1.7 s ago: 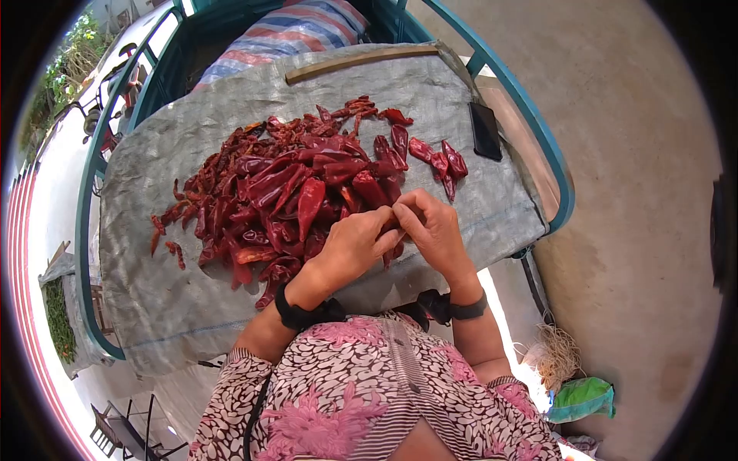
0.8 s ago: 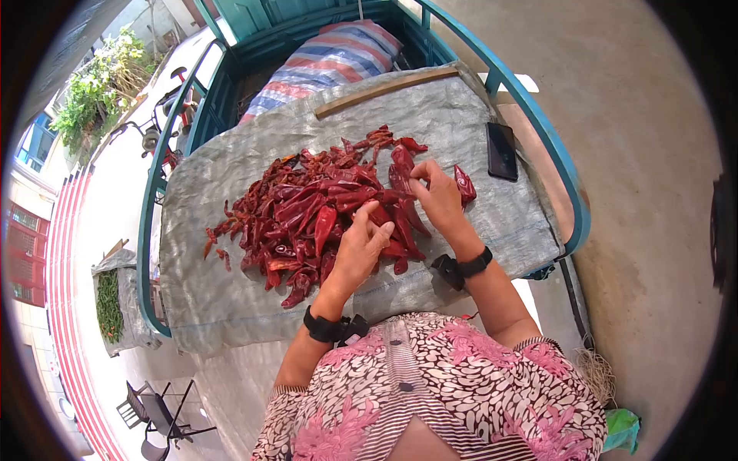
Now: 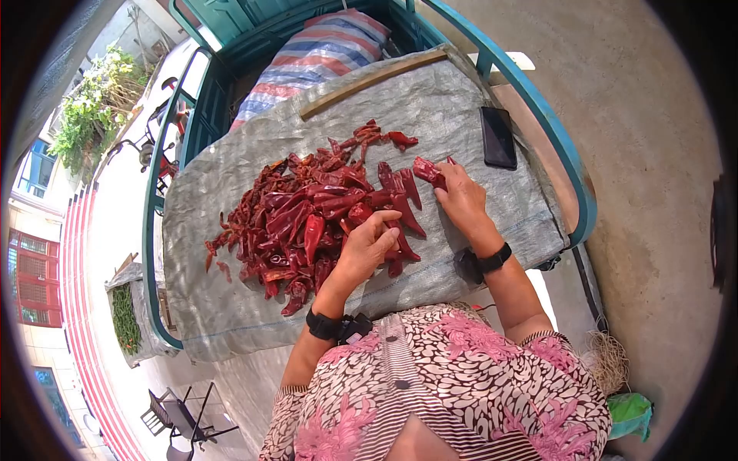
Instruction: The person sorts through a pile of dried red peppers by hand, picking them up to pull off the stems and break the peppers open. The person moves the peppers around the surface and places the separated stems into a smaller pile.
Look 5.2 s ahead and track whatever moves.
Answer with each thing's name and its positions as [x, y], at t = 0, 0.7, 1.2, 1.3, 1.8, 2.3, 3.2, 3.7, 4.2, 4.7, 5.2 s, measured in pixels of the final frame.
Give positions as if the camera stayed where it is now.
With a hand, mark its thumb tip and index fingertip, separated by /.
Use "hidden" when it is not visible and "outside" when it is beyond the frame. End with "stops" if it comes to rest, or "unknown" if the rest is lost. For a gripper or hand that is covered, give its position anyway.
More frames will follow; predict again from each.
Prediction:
pointed glossy red dried pepper: [457, 174] [456, 173] [453, 189] [453, 189] [454, 188] [444, 191] hidden hidden hidden hidden hidden
left hand: [397, 229]/[400, 212] [401, 228]/[401, 218] [400, 233]/[397, 200] [400, 242]/[402, 219] [376, 208]/[372, 220] [386, 216]/[376, 194] [391, 224]/[390, 207] [385, 217]/[385, 213] [338, 225]/[340, 217] [392, 250]/[395, 239] [384, 215]/[385, 198]
right hand: [440, 188]/[440, 168] [454, 179]/[461, 167] [413, 217]/[416, 210] [405, 223]/[406, 223] [451, 198]/[465, 176] [450, 210]/[459, 184] [435, 180]/[436, 166] [412, 225]/[406, 218] [422, 197]/[418, 185] [405, 237]/[404, 231] [428, 194]/[429, 177]

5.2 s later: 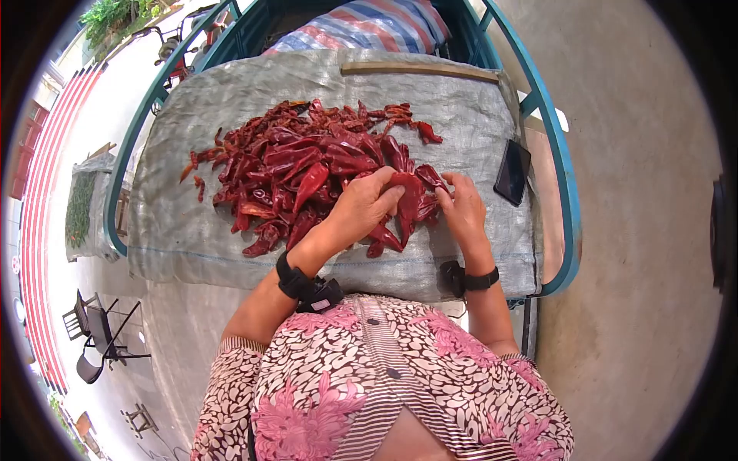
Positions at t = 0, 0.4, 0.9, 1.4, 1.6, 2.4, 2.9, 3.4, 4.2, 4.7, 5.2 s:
small dark red dried pepper: [431, 179] [437, 177] [440, 185] [475, 182] stops
tapered red dried pepper: hidden hidden hidden [431, 197] [427, 211] [459, 186] [459, 186] [459, 186] [459, 186] hidden hidden
left hand: [400, 192]/[406, 176] [407, 192]/[403, 167] [401, 177]/[408, 177] [411, 204]/[415, 197] [412, 201]/[415, 198] [410, 222]/[406, 229] [401, 230]/[398, 230] [404, 240]/[402, 235] [408, 241]/[407, 217] [398, 251]/[405, 234] [394, 246]/[401, 230]
right hand: [439, 191]/[446, 177] [439, 194]/[444, 181] [446, 203]/[453, 187] [442, 204]/[438, 194] [424, 227]/[422, 215] [409, 236]/[418, 221] [436, 206]/[447, 197] [406, 211]/[409, 200] [433, 198]/[440, 194] [431, 181]/[440, 166] [423, 180]/[424, 173]

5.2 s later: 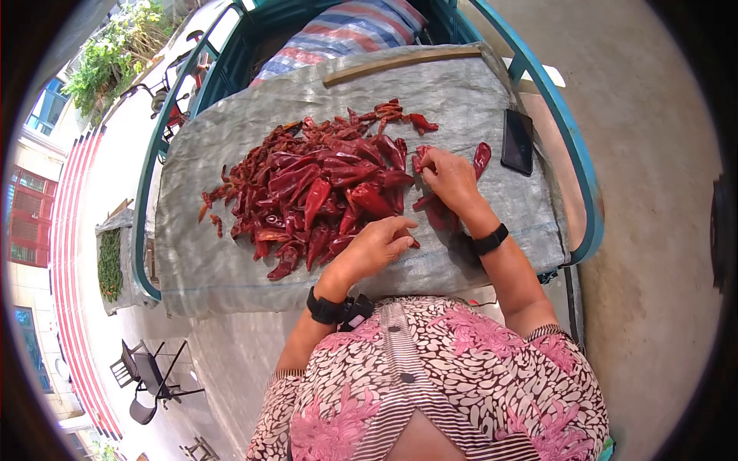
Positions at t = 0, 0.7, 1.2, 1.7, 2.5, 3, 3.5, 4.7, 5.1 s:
broad dark red dried pepper: hidden hidden hidden hidden [395, 178] [392, 151] [386, 149] [376, 150] [376, 150]
left hand: [410, 242]/[415, 225] [396, 229]/[399, 223] [388, 212]/[380, 191] [407, 220]/[410, 199] [361, 165]/[373, 168] [345, 169]/[356, 168] [342, 167]/[350, 152] [351, 170]/[361, 164] [368, 177]/[376, 169]
right hand: [427, 170]/[427, 163] [450, 174]/[449, 166] [387, 186]/[391, 170] [425, 153]/[434, 143] [417, 199]/[422, 176] [398, 159]/[409, 145] [399, 158]/[406, 143] [399, 198]/[405, 172] [388, 198]/[387, 180]

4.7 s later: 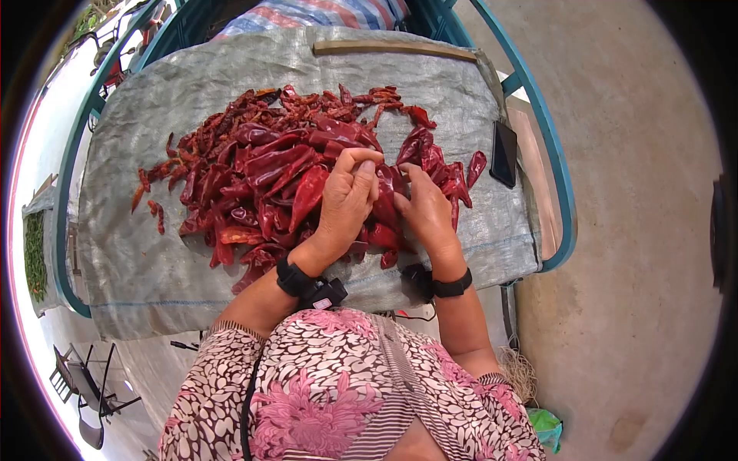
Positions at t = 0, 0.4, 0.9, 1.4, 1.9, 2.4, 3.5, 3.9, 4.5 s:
plump red dried pepper: hidden hidden [387, 201] [406, 177] [440, 151] [440, 151] hidden hidden hidden
left hand: [370, 162]/[381, 156] [389, 173]/[393, 164] [361, 162]/[369, 145] [386, 177]/[390, 159] [380, 178]/[382, 153] [397, 184]/[395, 177] [395, 201]/[393, 201] [387, 208]/[386, 205] [395, 204]/[388, 195]
right hand: [398, 197]/[408, 169] [405, 200]/[408, 180] [388, 217]/[399, 200] [419, 193]/[425, 188] [399, 192]/[414, 169] [407, 216]/[412, 196] [417, 216]/[411, 207] [414, 195]/[419, 178] [409, 221]/[405, 205]

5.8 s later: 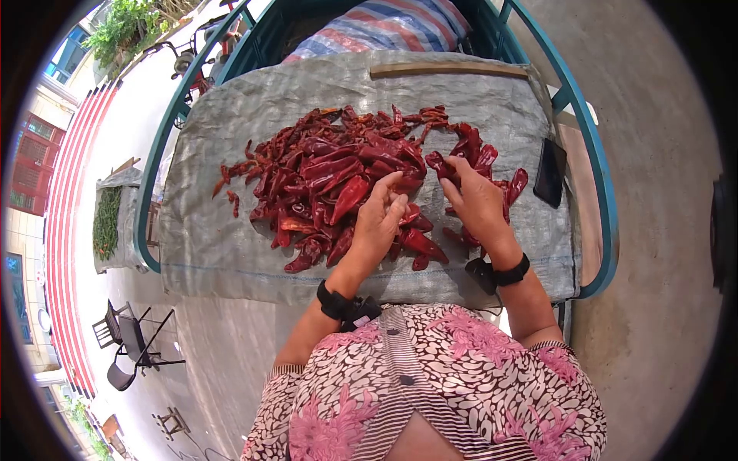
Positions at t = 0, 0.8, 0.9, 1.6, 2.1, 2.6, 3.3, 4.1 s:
slender red dried pepper: hidden hidden hidden [422, 195] [441, 133] [440, 131] hidden hidden
long dark red dried pepper: hidden hidden hidden hidden [385, 158] [420, 167] [459, 149] hidden
left hand: [404, 198]/[399, 175] [387, 187]/[392, 183] [391, 190]/[396, 186] [399, 189]/[403, 179] [392, 191]/[400, 185] [383, 193]/[383, 178] [396, 209]/[393, 181] [363, 203]/[357, 183]
right hand: [446, 182]/[450, 159] [452, 177]/[455, 159] [446, 168]/[451, 147] [439, 202]/[436, 189] [442, 166]/[441, 145] [440, 175]/[442, 164] [435, 192]/[430, 173] [423, 184]/[419, 163]

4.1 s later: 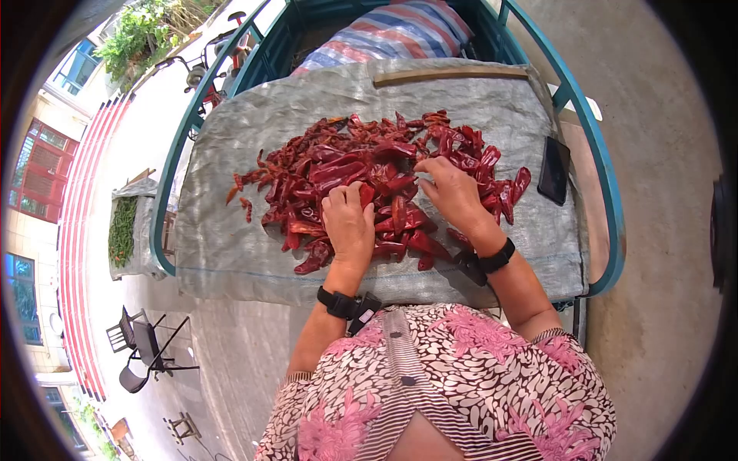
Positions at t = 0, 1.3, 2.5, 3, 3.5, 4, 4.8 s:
left hand: [368, 205]/[360, 185] [382, 198]/[377, 190] [368, 190]/[366, 179] [400, 220]/[396, 197] [411, 249]/[409, 231] [374, 220]/[361, 192] [394, 247]/[393, 226]
right hand: [425, 184]/[420, 164] [407, 159]/[413, 152] [410, 156]/[407, 146] [396, 190]/[391, 179] [430, 208]/[426, 198] [457, 192]/[475, 178] [402, 212]/[398, 196]

